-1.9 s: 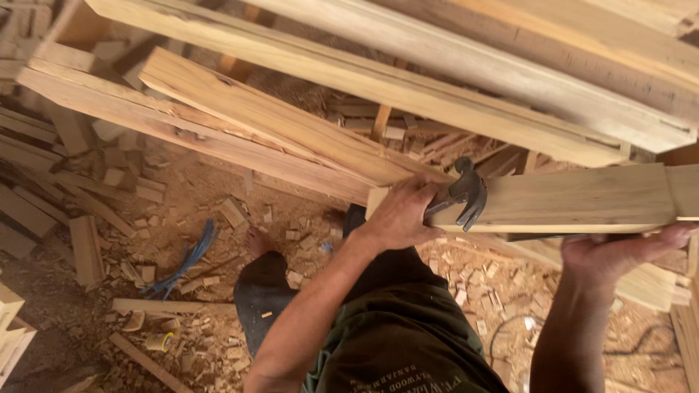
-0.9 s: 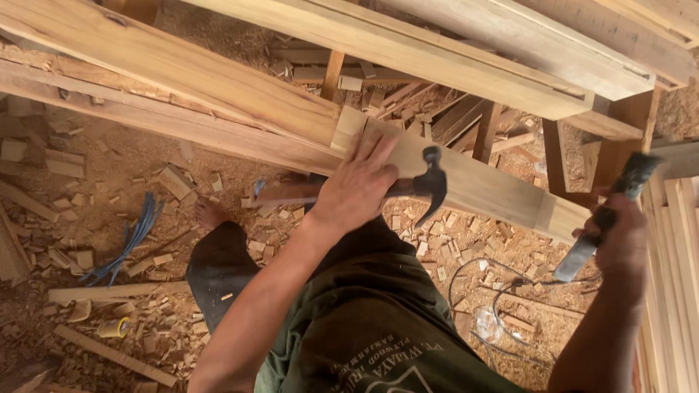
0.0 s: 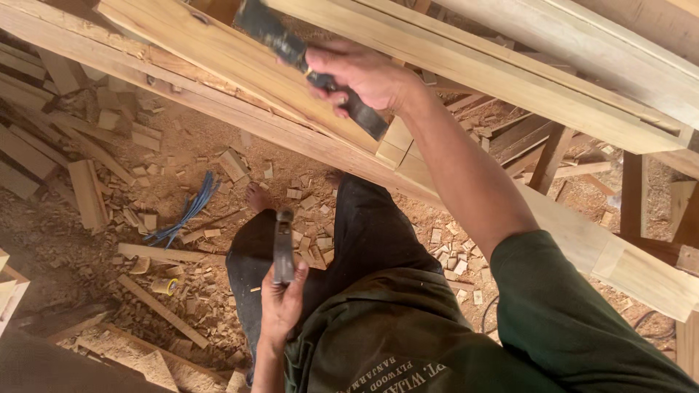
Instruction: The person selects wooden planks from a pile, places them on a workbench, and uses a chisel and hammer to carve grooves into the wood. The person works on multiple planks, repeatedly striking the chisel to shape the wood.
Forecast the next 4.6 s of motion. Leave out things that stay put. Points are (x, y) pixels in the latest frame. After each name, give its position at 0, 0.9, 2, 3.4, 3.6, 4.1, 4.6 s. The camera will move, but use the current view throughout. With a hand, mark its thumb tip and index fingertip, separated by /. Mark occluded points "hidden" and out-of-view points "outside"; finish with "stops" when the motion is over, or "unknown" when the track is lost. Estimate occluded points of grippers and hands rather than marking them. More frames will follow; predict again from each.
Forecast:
claw hammer: (284, 253) (243, 234) (155, 133) (238, 138) (289, 148) (402, 122) (392, 105)
chisel with black taped handle: (311, 68) (297, 89) (292, 104) (389, 21) (431, 19) outside outside
short tan plank with tenon ends: (513, 210) (513, 210) (513, 210) (513, 210) (513, 210) (489, 199) (458, 167)
left hand: (304, 264)/(303, 273) (260, 223)/(262, 236) (181, 120)/(183, 143) (261, 136)/(256, 154) (322, 161)/(300, 174) (419, 152)/(408, 115) (403, 139)/(391, 111)
right hand: (302, 50)/(279, 60) (293, 88)/(277, 82) (282, 97)/(269, 101) outside/(370, 2) outside outside outside

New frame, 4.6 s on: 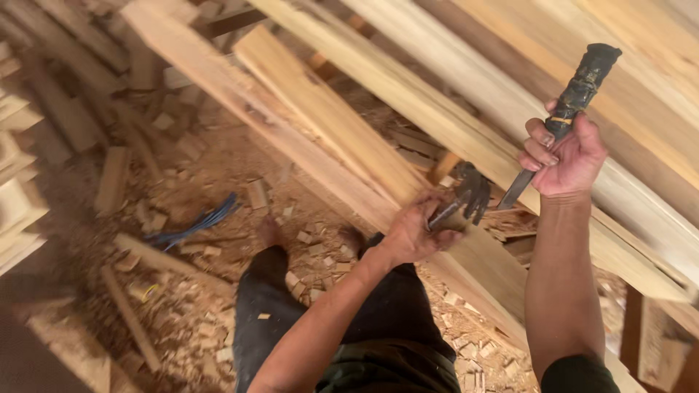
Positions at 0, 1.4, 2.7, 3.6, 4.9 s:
claw hammer: (453, 205) (292, 123) (254, 188) (330, 202) (553, 230)
chisel with black taped handle: (559, 126) (409, 161) (406, 182) (531, 213) (529, 235)
short tan plank with tenon ends: (502, 278) (550, 341) stops
left hand: (456, 237)/(451, 211) (320, 128)/(309, 128) (282, 121)/(276, 142) (345, 215)/(331, 219) (492, 205)/(511, 204)
right hand: (588, 117)/(554, 115) (413, 148)/(412, 173) (414, 184)/(385, 169) (491, 235)/(494, 238) (487, 238)/(488, 228)

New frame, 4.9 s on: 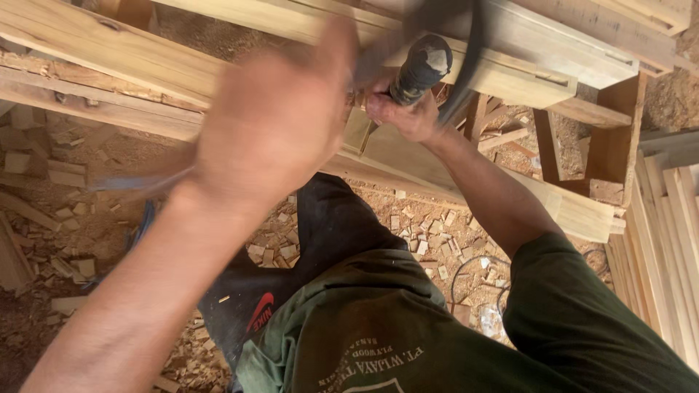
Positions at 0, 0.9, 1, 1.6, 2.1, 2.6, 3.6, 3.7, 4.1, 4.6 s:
claw hammer: (382, 49) (357, 74) (353, 70) (354, 89) (334, 133) (265, 190) (292, 175) (300, 175) (216, 186) (142, 184)
chisel with black taped handle: (410, 85) (453, 51) (439, 70) (426, 88) (401, 91) (295, 136) (329, 112) (319, 102) (277, 22) (247, 57)
short tan plank with tenon ends: (437, 169) (437, 169) (437, 169) (437, 169) (456, 174) (454, 171) (429, 138) stops
left hand: (314, 54)/(328, 40) (288, 106)/(293, 84) (288, 107)/(293, 84) (292, 125)/(296, 94) (331, 157)/(326, 135) (290, 192)/(278, 202) (326, 184)/(315, 194) (328, 185)/(320, 186) (263, 189)/(256, 196) (192, 181)/(185, 193)
right hand: (374, 108)/(374, 99) (399, 90)/(403, 114) (406, 82)/(405, 108) (402, 92)/(380, 103) (379, 109)/(363, 106) (412, 198)/(425, 129) (320, 164)/(315, 154) (304, 138)/(299, 147) outside/(250, 29) (246, 19)/(241, 82)

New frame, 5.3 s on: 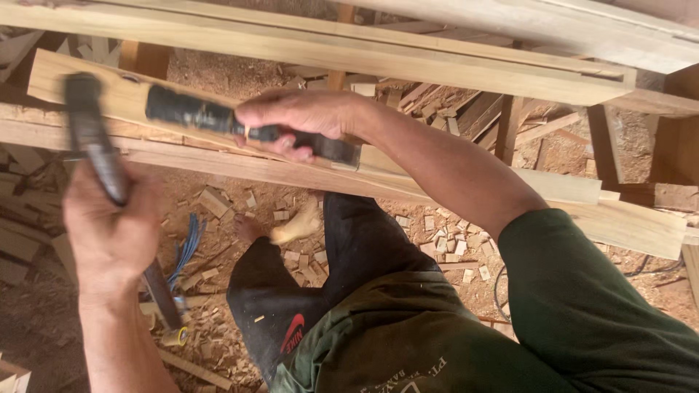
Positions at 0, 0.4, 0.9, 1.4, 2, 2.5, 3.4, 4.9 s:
claw hammer: (109, 175) (190, 204) (325, 162) (312, 167) (270, 222) (189, 269) (130, 221) (238, 257)
chisel with black taped handle: (251, 129) (426, 138) (448, 146) (452, 143) (420, 111) (248, 120) (301, 69) (247, 187)
short tan plank with tenon ends: (459, 177) (457, 183) (470, 168) (458, 166) (462, 172) stops
left hand: (148, 181)/(136, 193) (223, 213)/(216, 211) (339, 163)/(330, 161) (316, 172)/(304, 154) (288, 221)/(284, 214) (214, 272)/(208, 261) (165, 218)/(147, 211) (262, 259)/(246, 228)
right hand: (240, 108)/(243, 142) (420, 154)/(421, 114) (455, 167)/(448, 136) (445, 174)/(449, 134) (414, 143)/(411, 111) (226, 122)/(210, 128) (271, 37)/(249, 60) (246, 225)/(231, 206)

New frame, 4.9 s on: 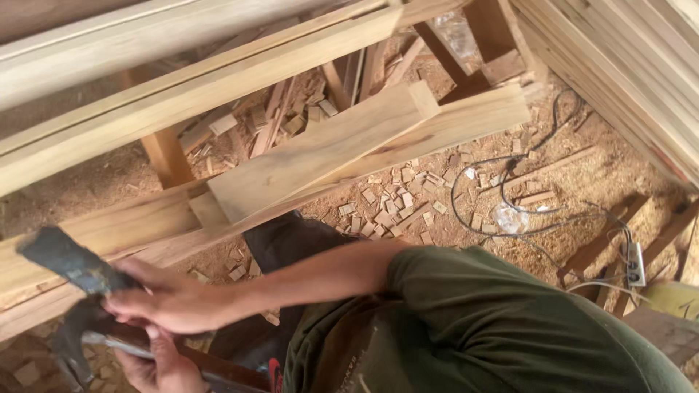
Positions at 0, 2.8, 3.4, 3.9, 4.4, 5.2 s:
claw hammer: (126, 341) (224, 374) (186, 387) outside (230, 391) outside
chisel with black taped handle: (93, 275) (164, 358) (155, 377) (147, 388) (167, 371) (142, 382)
short pale plank with tenon ends: hidden hidden outside outside (100, 98) (300, 122)
left hand: (153, 327)/(122, 309) (180, 361)/(190, 356) (167, 383)/(176, 374) outside/(177, 384) (181, 375)/(193, 369) (174, 391)/(183, 390)

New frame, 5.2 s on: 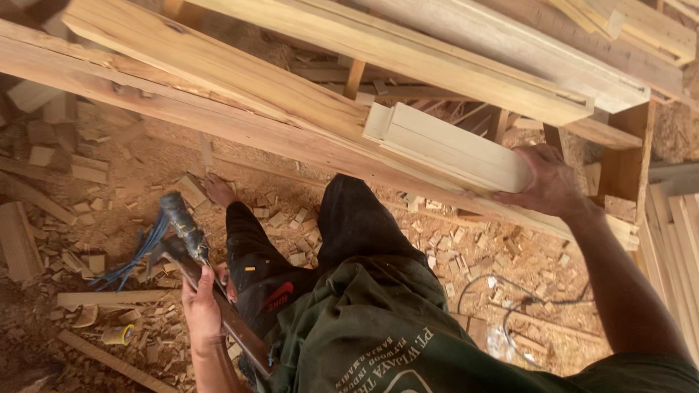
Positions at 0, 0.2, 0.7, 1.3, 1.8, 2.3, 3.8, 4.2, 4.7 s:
claw hammer: (208, 295) (211, 280) (292, 215) (240, 224) (161, 167) (187, 98) (178, 134) (234, 121) (205, 148)
chisel with black taped handle: (192, 240) (206, 230) (320, 172) (365, 62) (321, 82) (339, 61) (343, 86) (320, 120) (400, 68)
short pale plank with tenon ends: (453, 150) (474, 170) (474, 160) stops
left hand: (208, 267)/(212, 271) (219, 262)/(219, 261) (316, 217)/(309, 205) (265, 224)/(262, 221) (188, 160)/(187, 168) (206, 105)/(198, 112) (185, 106)/(187, 109) (242, 134)/(236, 138) (229, 150)/(225, 137)
right hand: (494, 206)/(513, 153) (514, 223)/(534, 170) (407, 197)/(401, 166) (354, 15)/(353, 58) (322, 62)/(306, 90) (338, 49)/(317, 74) (336, 72)/(327, 97) (324, 111)/(304, 121) (387, 82)/(396, 88)

